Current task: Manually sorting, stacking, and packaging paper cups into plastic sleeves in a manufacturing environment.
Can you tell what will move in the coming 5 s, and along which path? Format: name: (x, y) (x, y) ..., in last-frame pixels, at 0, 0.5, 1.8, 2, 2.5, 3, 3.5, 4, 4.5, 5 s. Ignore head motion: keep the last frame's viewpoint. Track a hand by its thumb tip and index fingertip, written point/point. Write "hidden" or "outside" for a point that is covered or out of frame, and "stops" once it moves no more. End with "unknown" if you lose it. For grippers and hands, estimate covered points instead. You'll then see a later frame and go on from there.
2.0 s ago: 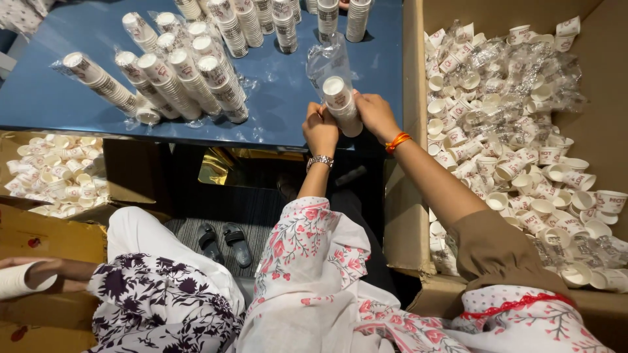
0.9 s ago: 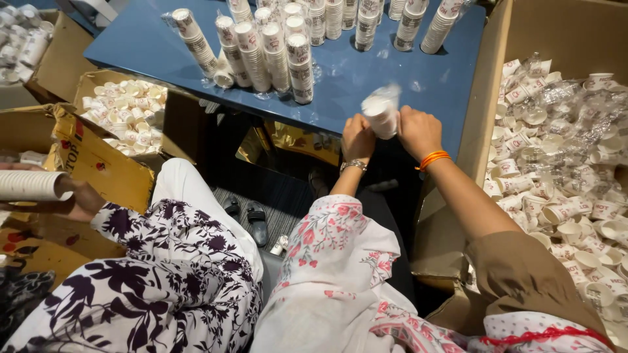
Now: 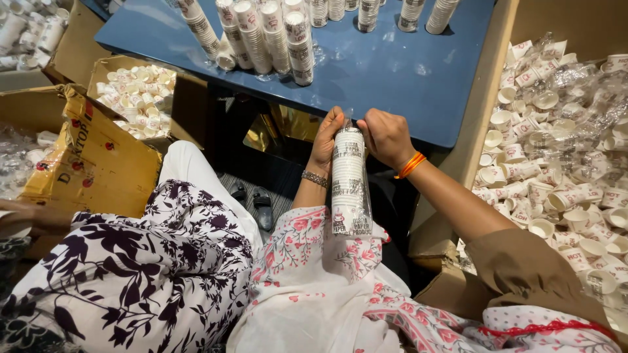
plastic-sleeved stack of paper cups: (349, 181) (388, 171) (363, 156) (365, 150) (305, 81) (298, 46) (312, 51) stops
left hand: (340, 113)/(340, 120) (346, 117)/(344, 122) (351, 125)/(355, 113) (379, 146)/(367, 116) (325, 90)/(288, 81) (316, 69)/(285, 72) (376, 114)/(357, 90) (508, 185)/(520, 166) (554, 197)/(551, 187) (549, 192)/(551, 186)
right hand: (357, 120)/(372, 127) (364, 115)/(380, 121) (364, 126)/(356, 118) (372, 114)/(368, 116) (369, 120)/(375, 104) (381, 138)/(381, 117) (404, 101)/(403, 96) (523, 171)/(509, 145) (592, 167)/(588, 159) (517, 251)/(517, 247)

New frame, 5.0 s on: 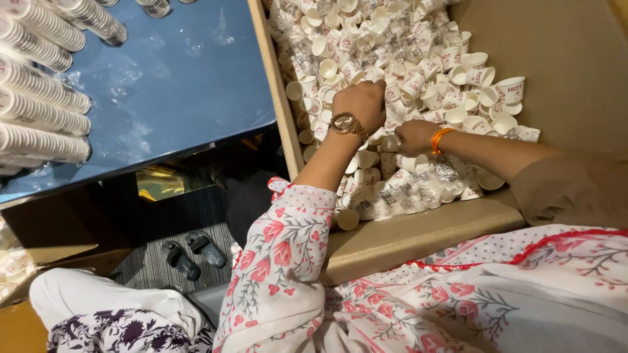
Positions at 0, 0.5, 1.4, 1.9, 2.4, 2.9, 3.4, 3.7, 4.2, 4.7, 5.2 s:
unwrapped stack of white paper cups: hidden hidden (391, 66) (367, 57) (384, 71) (399, 95) (393, 82) (399, 71) (400, 66) (346, 53) (258, 197)
white paper cup with red print: hidden hidden (423, 92) (441, 74) (439, 96) hidden hidden hidden hidden hidden hidden
left hand: (378, 101)/(377, 94) (374, 99)/(376, 91) (390, 86)/(376, 52) (377, 74)/(351, 50) (386, 94)/(378, 41) (396, 118)/(400, 69) (404, 105)/(390, 58) (398, 99)/(389, 54) (403, 92)/(389, 47) (370, 77)/(329, 30) (282, 199)/(247, 168)
right hand: (406, 153)/(405, 147) (401, 173)/(400, 147) (405, 43)/(394, 51) (431, 6)/(414, 12) (402, 63)/(400, 68) (417, 50)/(402, 39) (402, 44)/(400, 31) (419, 32)/(418, 27) (394, 135)/(385, 119) (385, 124)/(380, 114) (275, 133)/(268, 156)

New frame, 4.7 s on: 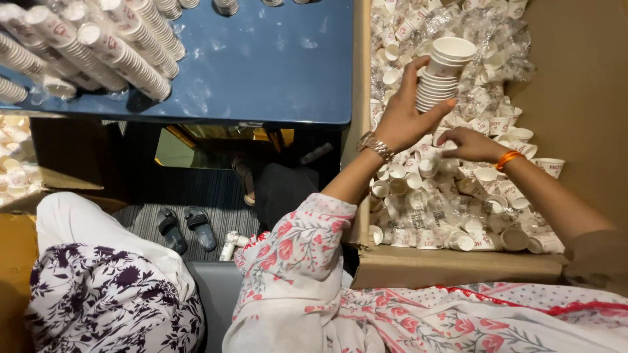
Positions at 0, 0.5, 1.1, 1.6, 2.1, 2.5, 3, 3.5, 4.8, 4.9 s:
unwrapped stack of white paper cups: (440, 78) (302, 194) (259, 216) (259, 222) (274, 218) (281, 219) (303, 218) (307, 220) (283, 61) (284, 67)
left hand: (456, 104)/(429, 55) (347, 186)/(323, 151) (293, 197)/(286, 169) (277, 200)/(288, 178) (285, 197)/(296, 179) (290, 198)/(301, 179) (322, 201)/(325, 184) (342, 210)/(328, 168) (299, 95)/(306, 80) (313, 97)/(315, 84)
right hand: (441, 156)/(438, 146) (362, 126)/(342, 147) (404, 93)/(404, 107) (382, 186)/(373, 161) (408, 184)/(397, 158) (399, 163)/(401, 142) (425, 98)/(424, 85) (344, 197)/(327, 172) (436, 147)/(436, 135) (436, 145)/(435, 132)

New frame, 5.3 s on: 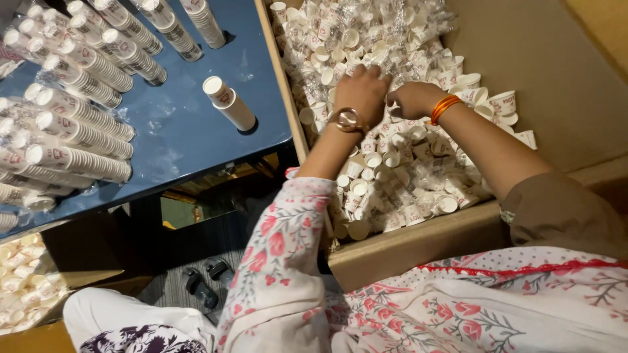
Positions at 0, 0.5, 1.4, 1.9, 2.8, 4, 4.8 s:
left hand: (377, 92)/(383, 81) (390, 99)/(390, 87) (380, 99)/(380, 64) (374, 100)/(367, 66) (410, 105)/(407, 70) (415, 87)/(395, 66) (413, 101)/(399, 76)
right hand: (393, 116)/(396, 108) (377, 118)/(374, 117) (350, 123)/(349, 107) (370, 100)/(371, 104) (409, 55)/(394, 65) (407, 105)/(406, 109) (387, 170)/(371, 148)

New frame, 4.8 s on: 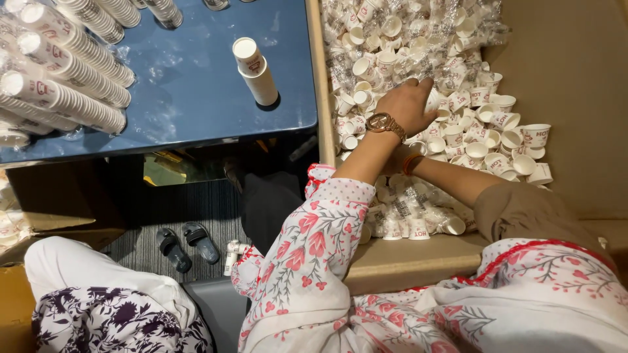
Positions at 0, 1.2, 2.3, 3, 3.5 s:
short stack of white paper cups: (431, 98) (424, 88) (427, 87) (428, 77) (426, 76)
left hand: (436, 115)/(427, 85) (437, 92)/(425, 59) (436, 100)/(429, 73) (435, 87)/(427, 60) (432, 87)/(420, 65)
right hand: (386, 177)/(374, 151) (446, 62)/(430, 67) (396, 107)/(382, 105) (437, 59)/(436, 57) (424, 79)/(407, 69)

